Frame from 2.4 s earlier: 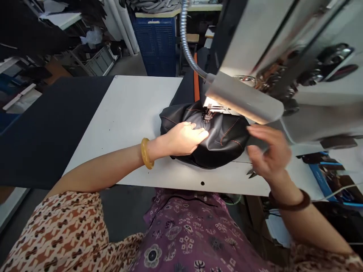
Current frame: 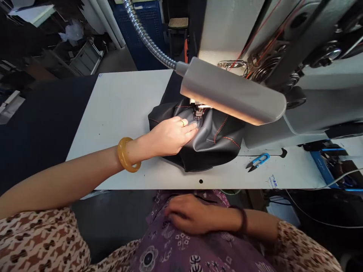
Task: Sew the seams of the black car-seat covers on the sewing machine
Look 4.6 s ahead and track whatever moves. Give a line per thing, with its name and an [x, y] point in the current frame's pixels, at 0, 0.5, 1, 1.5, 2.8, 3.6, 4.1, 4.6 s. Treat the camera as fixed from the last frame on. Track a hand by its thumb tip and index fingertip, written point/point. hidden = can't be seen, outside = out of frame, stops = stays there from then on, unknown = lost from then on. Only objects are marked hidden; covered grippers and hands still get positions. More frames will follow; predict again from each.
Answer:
black car-seat cover with orange stripe: [197, 136] [199, 135] [203, 135] [198, 136] [194, 135] [193, 134] [191, 134] [189, 132]
left hand: [181, 137]/[192, 133] [181, 128]/[191, 130] [184, 123]/[185, 127] [187, 139]/[192, 130] [191, 131]/[194, 125] [175, 128]/[188, 127] [156, 129]/[152, 140] [186, 129]/[195, 118]
right hand: [168, 201]/[162, 207] [195, 155]/[185, 157] unknown

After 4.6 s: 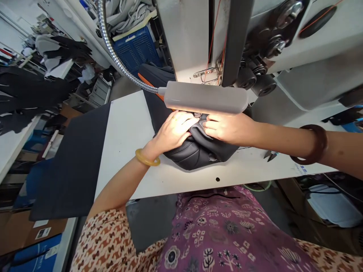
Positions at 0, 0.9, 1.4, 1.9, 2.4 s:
black car-seat cover with orange stripe: [193, 134] [189, 131] [186, 126] stops
left hand: [190, 132]/[196, 120] [189, 129]/[192, 132] [189, 129]/[194, 128] [190, 128]/[192, 129] [189, 136]/[190, 124]
right hand: [211, 127]/[210, 133] [217, 126]/[208, 128] [211, 132]/[205, 130] [212, 128]/[204, 125] [214, 124]/[204, 123]

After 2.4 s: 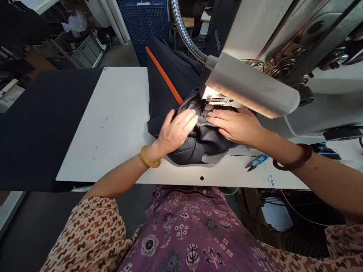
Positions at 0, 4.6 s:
black car-seat cover with orange stripe: [190, 118] [184, 112]
left hand: [190, 129]/[194, 118] [202, 129]/[207, 123]

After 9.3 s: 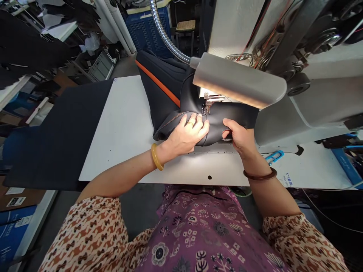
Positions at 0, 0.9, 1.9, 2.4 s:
left hand: [191, 136]/[207, 122] [192, 134]/[207, 123] [196, 129]/[206, 125] [189, 133]/[197, 127]
right hand: [223, 121]/[226, 122] [223, 115]/[226, 119] [215, 110]/[221, 113] [219, 111]/[224, 118]

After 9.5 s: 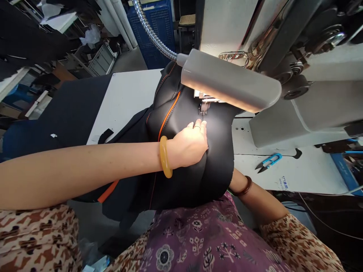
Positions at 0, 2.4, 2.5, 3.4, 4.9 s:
black car-seat cover with orange stripe: [173, 144] [169, 129] [168, 126] [165, 123] [153, 117]
left hand: [206, 150]/[206, 129] [198, 159]/[196, 141] [196, 150]/[197, 140] [194, 135]/[202, 133] [191, 110]/[198, 113]

